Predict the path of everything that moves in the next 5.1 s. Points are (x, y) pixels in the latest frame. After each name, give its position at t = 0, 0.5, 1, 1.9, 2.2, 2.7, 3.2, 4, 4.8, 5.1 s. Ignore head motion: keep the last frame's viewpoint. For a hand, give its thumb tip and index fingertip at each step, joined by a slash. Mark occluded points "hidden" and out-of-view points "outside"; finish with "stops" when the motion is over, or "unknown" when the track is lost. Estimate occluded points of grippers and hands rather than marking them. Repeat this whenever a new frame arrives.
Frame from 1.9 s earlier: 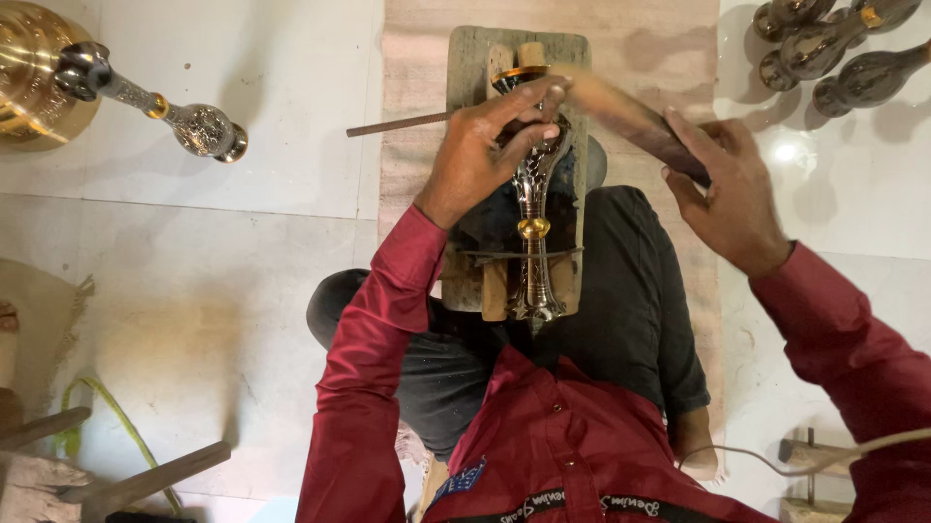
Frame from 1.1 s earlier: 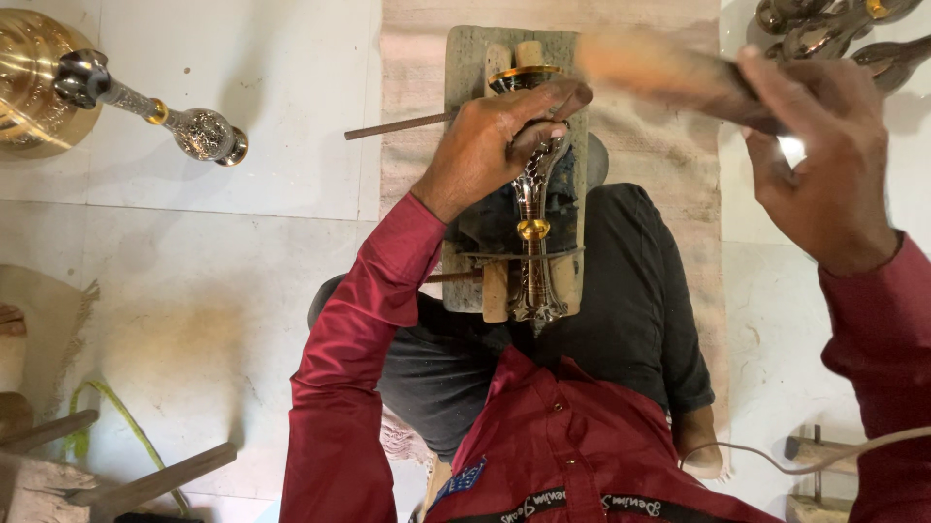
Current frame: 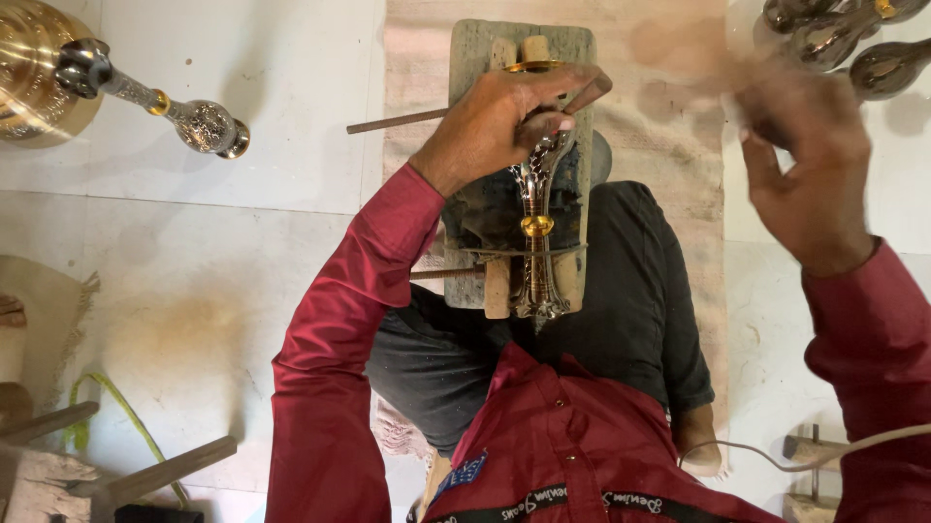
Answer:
wooden mallet stick: (727, 76) (676, 115) (665, 117) (734, 74) (715, 76) (762, 77) (686, 114) (623, 181) (674, 169) (724, 165)
small metal chisel: (576, 102) (572, 86) (576, 81) (586, 85) (587, 86) (587, 89) (578, 78) (611, 109) (612, 122) (610, 123)
left hand: (573, 123)/(593, 67) (567, 112)/(581, 48) (569, 109)/(583, 43) (573, 109)/(600, 42) (578, 113)/(606, 49) (578, 115)/(605, 51) (559, 99)/(589, 48) (587, 130)/(634, 91) (583, 135)/(626, 113) (581, 137)/(631, 109)
right hand: (749, 116)/(736, 90) (715, 174)/(713, 109) (728, 150)/(707, 110) (759, 127)/(765, 59) (761, 116)/(767, 53) (746, 134)/(787, 61) (724, 170)/(735, 112) (629, 235)/(644, 181) (658, 225)/(698, 170) (664, 225)/(713, 178)

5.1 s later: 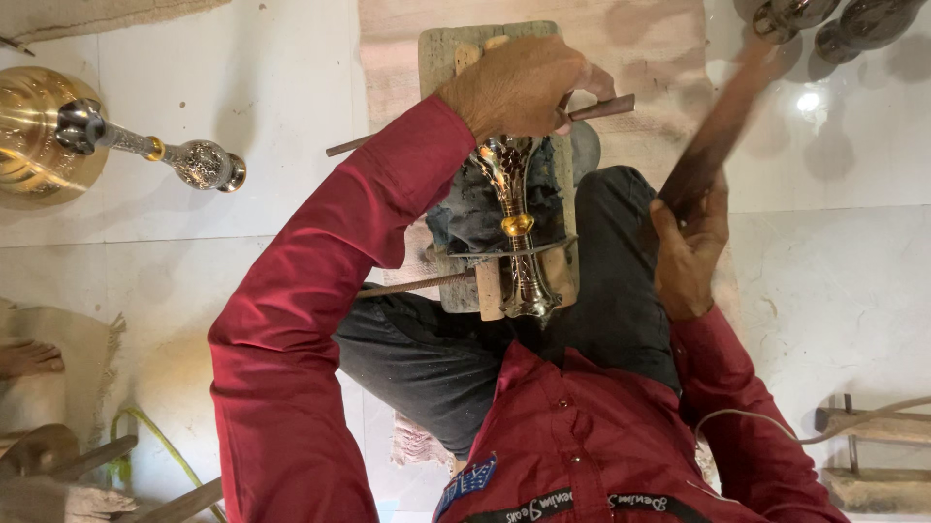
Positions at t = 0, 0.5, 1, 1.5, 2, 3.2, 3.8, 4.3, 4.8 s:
wooden mallet stick: (716, 138) (745, 143) (609, 167) (626, 158) (690, 136) (610, 159) (653, 127) (733, 120) (724, 147)
small metal chisel: (594, 110) (590, 111) (570, 110) (566, 115) (571, 119) (542, 132) (549, 132) (558, 131) (555, 142)
left hand: (565, 128)/(613, 93) (562, 126)/(608, 91) (552, 130)/(587, 80) (550, 132)/(586, 87) (546, 126)/(593, 93) (535, 153)/(558, 108) (543, 144)/(572, 106) (548, 153)/(581, 106) (533, 152)/(577, 121)
right hand: (661, 206)/(706, 152) (672, 199)/(739, 152) (621, 229)/(634, 171) (655, 210)/(648, 152) (669, 190)/(685, 159) (646, 211)/(638, 154) (683, 178)/(699, 122) (689, 176)/(748, 121) (689, 192)/(726, 151)

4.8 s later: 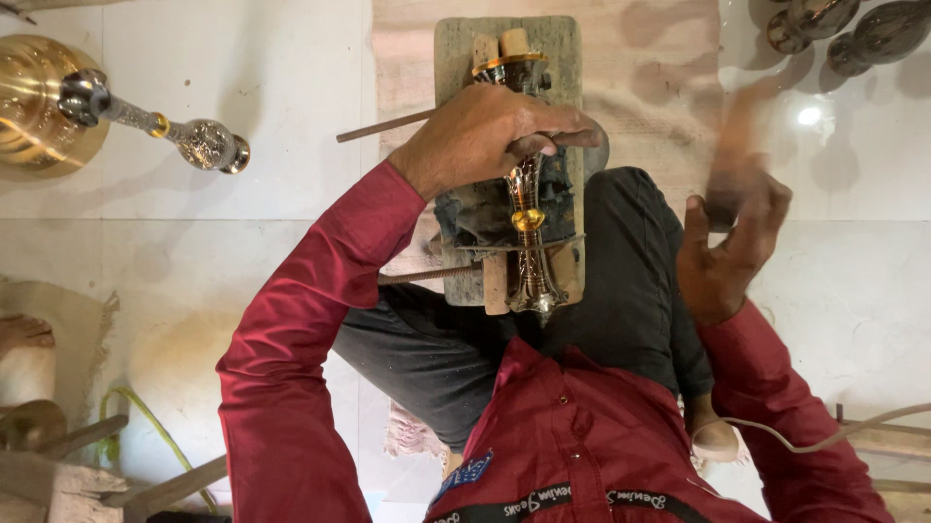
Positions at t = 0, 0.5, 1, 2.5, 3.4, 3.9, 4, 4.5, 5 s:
wooden mallet stick: (735, 153) (623, 150) (621, 145) (604, 133) (625, 127) (653, 119) (621, 89) (622, 107) (619, 117)
small metal chisel: (566, 139) (541, 139) hidden hidden (532, 142) (534, 144) (534, 147) (537, 140) (524, 140)
left hand: (543, 148)/(589, 120) (531, 154)/(559, 117) (529, 156)/(556, 131) (527, 157)/(542, 138) (530, 157)/(540, 120) (533, 157)/(540, 119) (531, 163)/(542, 125) (536, 155)/(541, 125) (532, 159)/(528, 114)
right hand: (696, 196)/(737, 157) (672, 205)/(655, 150) (689, 175)/(669, 136) (681, 149)/(646, 123) (686, 177)/(665, 127) (708, 140)/(657, 105) (694, 149)/(679, 86) (690, 156)/(675, 101) (684, 162)/(663, 115)

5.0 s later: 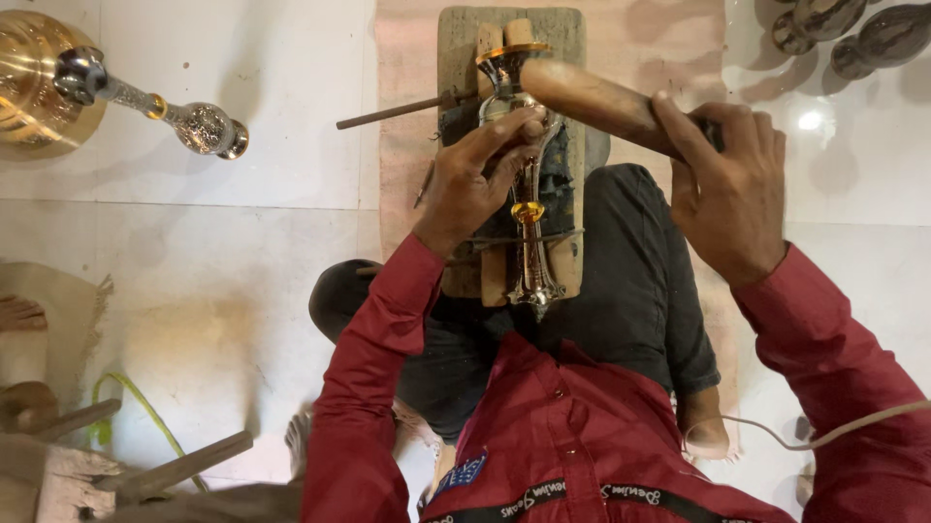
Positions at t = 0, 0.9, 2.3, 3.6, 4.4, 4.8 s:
wooden mallet stick: (623, 113) (578, 133) (624, 119) (670, 103) (669, 112) (660, 118)
small metal chisel: (527, 134) hidden (541, 134) stops
left hand: (534, 153)/(532, 107) (519, 166)/(523, 152) (545, 157)/(556, 109) stops
right hand: (686, 160)/(667, 112) (665, 152)/(616, 117) (676, 162)/(657, 120) (708, 158)/(714, 84) (709, 161)/(721, 89) (714, 166)/(713, 104)

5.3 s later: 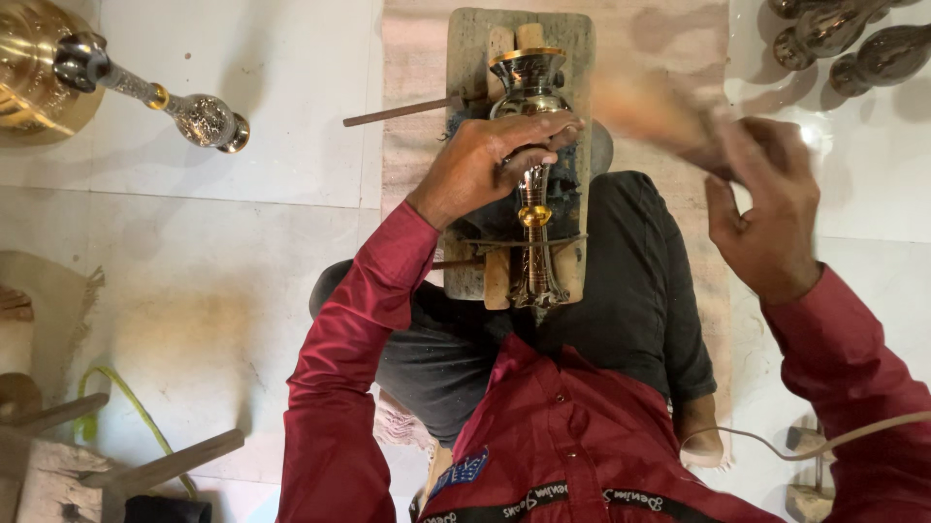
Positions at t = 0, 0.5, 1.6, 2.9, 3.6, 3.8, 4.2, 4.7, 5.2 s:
wooden mallet stick: (676, 128) (670, 143) (693, 120) (687, 142) (691, 149) (711, 153) (719, 157) (665, 150) (649, 150)
small metal chisel: (554, 139) (551, 144) (555, 145) (558, 144) (560, 148) (561, 148) (564, 151) (546, 122) (559, 152)
left hand: (548, 163)/(569, 121) (554, 159)/(575, 131) (538, 159)/(575, 123) (548, 163)/(576, 119) (539, 158)/(579, 120) (537, 158)/(578, 125) (538, 158)/(581, 127) (547, 133)/(570, 104) (539, 158)/(575, 138)
right hand: (717, 182)/(724, 115) (718, 168)/(709, 126) (712, 175)/(746, 98) (718, 182)/(734, 126) (729, 180)/(732, 130) (727, 182)/(736, 135) (733, 191)/(761, 142) (708, 195)/(709, 153) (699, 188)/(683, 148)

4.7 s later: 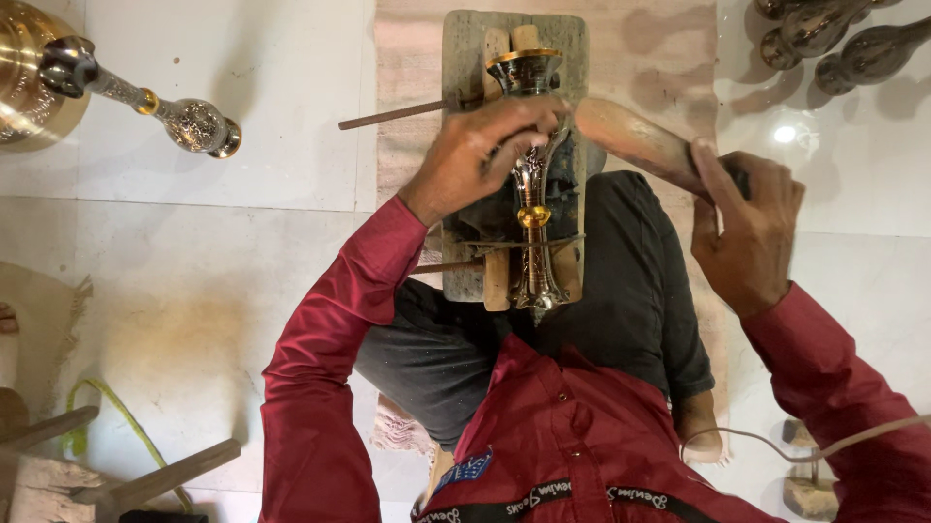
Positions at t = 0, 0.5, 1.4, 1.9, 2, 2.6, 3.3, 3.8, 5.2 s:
wooden mallet stick: (658, 150) (642, 149) (679, 151) (686, 155) (669, 159) (671, 161) (685, 164) (729, 171) (708, 143)
small metal chisel: (541, 123) (554, 153) (556, 149) (559, 153) (549, 155) (546, 156) (559, 154) (561, 153) (570, 145)
left hand: (541, 134)/(564, 105) (533, 159)/(570, 138) (539, 157)/(567, 129) (541, 157)/(573, 132) (535, 156)/(572, 133) (539, 161)/(576, 135) (536, 164)/(574, 140) (537, 160)/(588, 136) (559, 160)/(597, 131)
right hand: (701, 194)/(702, 152) (692, 187)/(675, 147) (713, 182)/(722, 132) (722, 190)/(734, 137) (721, 178)/(710, 142) (724, 183)/(709, 152) (731, 190)/(735, 153) (733, 197)/(772, 151) (702, 199)/(744, 135)

